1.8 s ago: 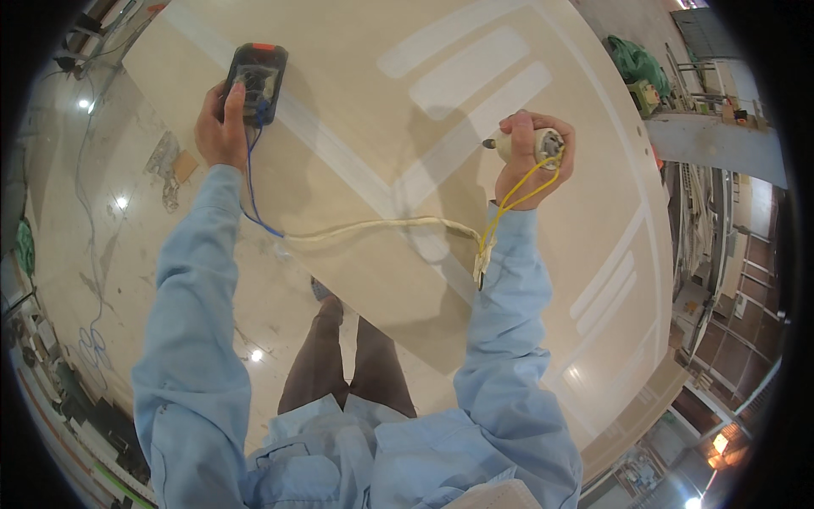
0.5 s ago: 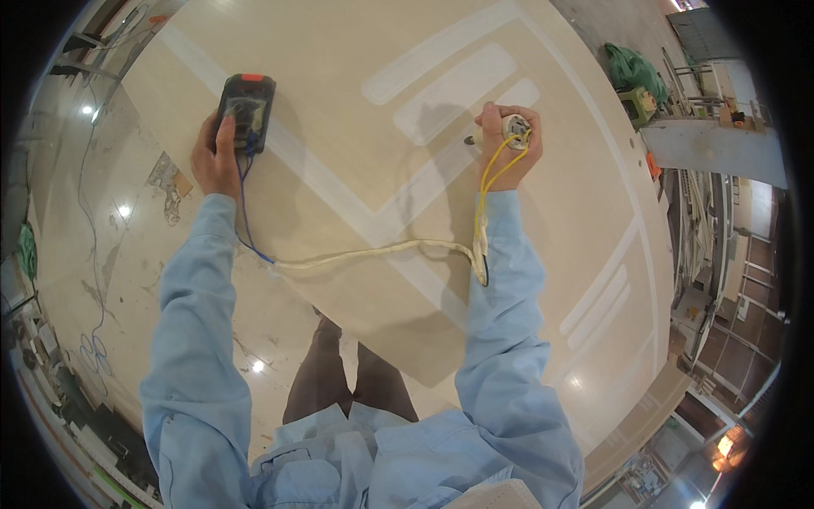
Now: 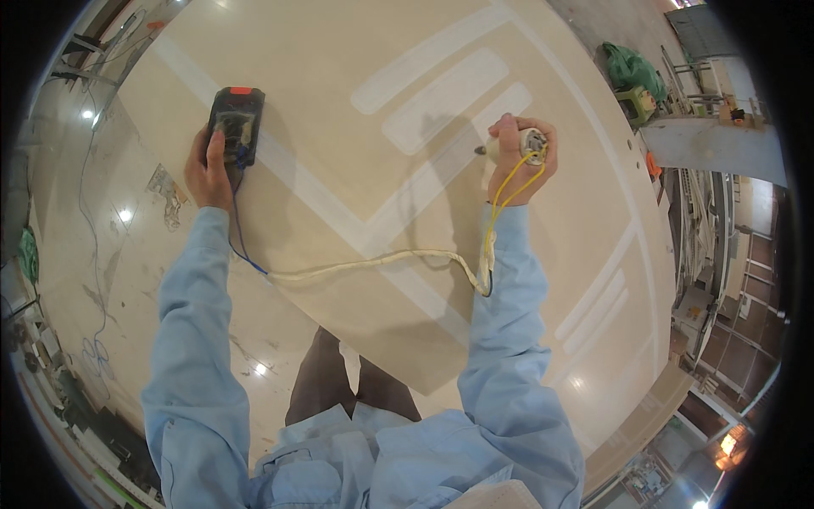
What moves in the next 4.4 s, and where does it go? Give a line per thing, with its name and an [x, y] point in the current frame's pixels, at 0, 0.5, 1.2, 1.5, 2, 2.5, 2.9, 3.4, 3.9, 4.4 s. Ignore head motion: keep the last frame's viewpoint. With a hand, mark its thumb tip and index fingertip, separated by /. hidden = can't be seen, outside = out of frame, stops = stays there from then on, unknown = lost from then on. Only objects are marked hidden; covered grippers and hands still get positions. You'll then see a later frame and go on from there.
black battery pack with red button: [235, 125] [234, 126] [281, 71] [279, 72] [278, 74] stops
small cream motor drill with yellow wires: [519, 148] [536, 138] [523, 123] [535, 131] [536, 117] [554, 119] [558, 114] [546, 102] [559, 107] [563, 102]
left hand: [216, 131]/[217, 122] [214, 133]/[216, 123] [266, 67]/[261, 70] [248, 71]/[262, 72] [240, 71]/[255, 70] [236, 74]/[253, 75] [234, 74]/[250, 77] stops
right hand: [504, 115]/[519, 123] [515, 107]/[528, 115] [510, 97]/[523, 106] [521, 104]/[533, 111] [524, 89]/[536, 98] [540, 89]/[550, 100] [544, 86]/[553, 96] [533, 75]/[544, 84] [549, 81]/[558, 91] [549, 76]/[558, 85]

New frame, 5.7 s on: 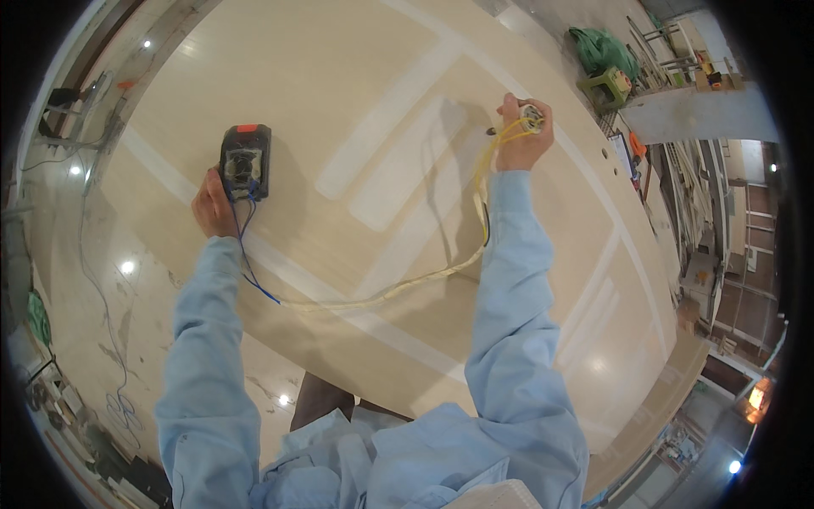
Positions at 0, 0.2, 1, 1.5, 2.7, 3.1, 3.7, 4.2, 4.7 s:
small cream motor drill with yellow wires: [524, 121] [516, 106] [502, 100] [481, 96] [468, 140] [450, 124] [458, 146] [447, 175] [434, 169]
right hand: [508, 94]/[521, 102] [497, 81]/[511, 89] [480, 74]/[495, 82] [459, 74]/[473, 78] [450, 115]/[465, 118] [426, 103]/[443, 104] [431, 125]/[446, 127] [426, 156]/[442, 157] [411, 146]/[428, 148]

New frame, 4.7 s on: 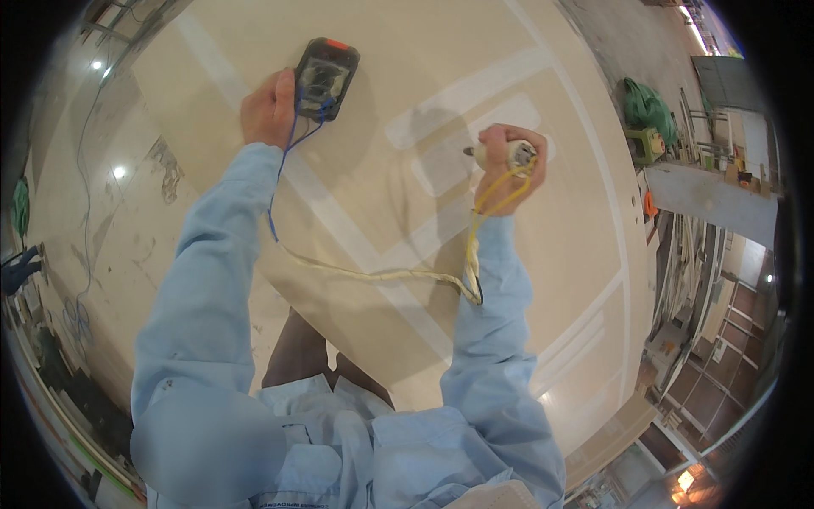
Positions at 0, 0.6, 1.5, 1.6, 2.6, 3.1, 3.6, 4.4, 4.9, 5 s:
small cream motor drill with yellow wires: [509, 155] [492, 181] [484, 181] [480, 177] [458, 128] [477, 109] [479, 112] [507, 106] [530, 96] [522, 95]
right hand: [496, 126]/[509, 134] [474, 155]/[492, 158] [455, 154]/[471, 155] [452, 152]/[469, 153] [430, 105]/[448, 106] [457, 85]/[472, 90] [460, 87]/[476, 93] [496, 77]/[510, 86] [511, 66]/[525, 75] [512, 67]/[525, 76]

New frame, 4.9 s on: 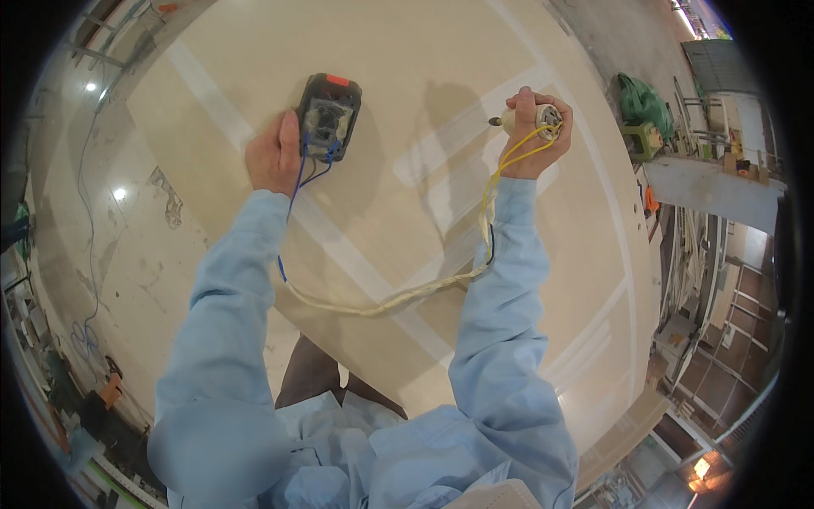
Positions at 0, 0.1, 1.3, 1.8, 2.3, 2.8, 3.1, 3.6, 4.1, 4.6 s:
black battery pack with red button: [328, 117] [328, 117] [323, 121] [317, 125] [319, 125] [318, 125] stops
small cream motor drill with yellow wires: [534, 121] [525, 120] [543, 92] [557, 85] [560, 91] [578, 82] [576, 83] [577, 69] [577, 65] [593, 67]
left hand: [290, 115]/[295, 115] [290, 115]/[296, 114] [283, 121]/[291, 116] [278, 125]/[289, 117] [279, 126]/[289, 118] stops
right hand: [514, 90]/[528, 98] [515, 91]/[529, 99] [528, 63]/[540, 72] [540, 60]/[550, 69] [552, 65]/[561, 75] [564, 55]/[574, 66] [563, 57]/[573, 66] [565, 47]/[573, 56] [567, 44]/[575, 54] [581, 45]/[589, 55]

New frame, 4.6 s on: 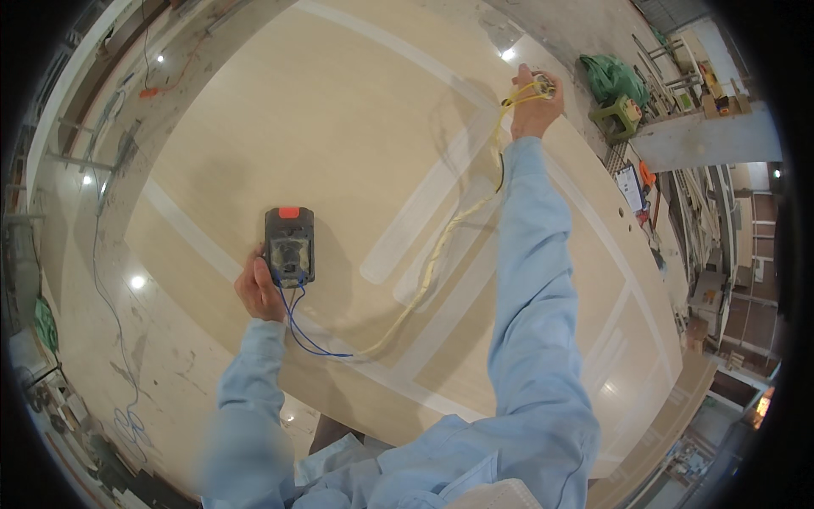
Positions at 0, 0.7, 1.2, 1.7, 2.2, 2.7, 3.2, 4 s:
black battery pack with red button: [290, 246] [289, 244] [289, 241] [286, 238] [269, 182] [286, 157] [282, 166] [289, 164]
small cream motor drill with yellow wires: [537, 88] [535, 109] [502, 128] [652, 281] [652, 398] [671, 283] [644, 187] [641, 205]
left hand: [256, 259]/[266, 243] [256, 258]/[266, 241] [256, 255]/[267, 239] [254, 251]/[263, 235] [241, 194]/[244, 189] [266, 172]/[257, 166] [261, 183]/[260, 177] [267, 179]/[264, 174]
right hand: [518, 68]/[530, 76] [516, 88]/[527, 95] [485, 108]/[498, 111] [656, 250]/[659, 256] [666, 391]/[664, 395] [677, 267]/[680, 271] [641, 168]/[645, 176] [635, 183]/[638, 190]

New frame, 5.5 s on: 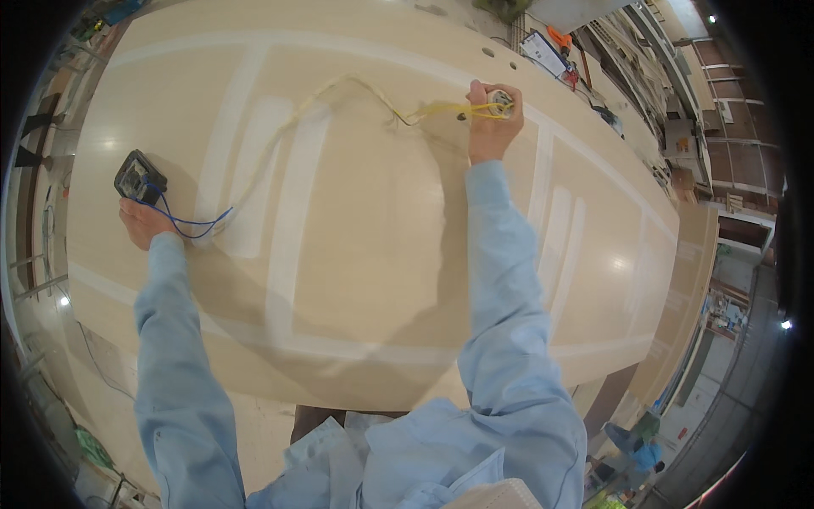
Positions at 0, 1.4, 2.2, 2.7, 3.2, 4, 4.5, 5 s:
black battery pack with red button: [140, 179] [140, 174] [140, 171] [141, 169] [152, 269] [152, 263] [151, 264] [163, 271]
small cream motor drill with yellow wires: [495, 106] [480, 215] [486, 285] [459, 315] [467, 349] [448, 397] [430, 410] [433, 431]
left hand: [121, 200]/[129, 199] [122, 196]/[129, 196] [121, 193]/[129, 195] [123, 189]/[127, 197] [137, 292]/[137, 281] [140, 288]/[138, 276] [136, 285]/[134, 275] [136, 279]/[135, 270]
right hand: [480, 79]/[496, 85] [458, 194]/[472, 196] [456, 262]/[472, 265] [443, 297]/[459, 299] [441, 331]/[458, 332] [428, 379]/[442, 381] [412, 399]/[428, 400] [415, 418]/[431, 419]

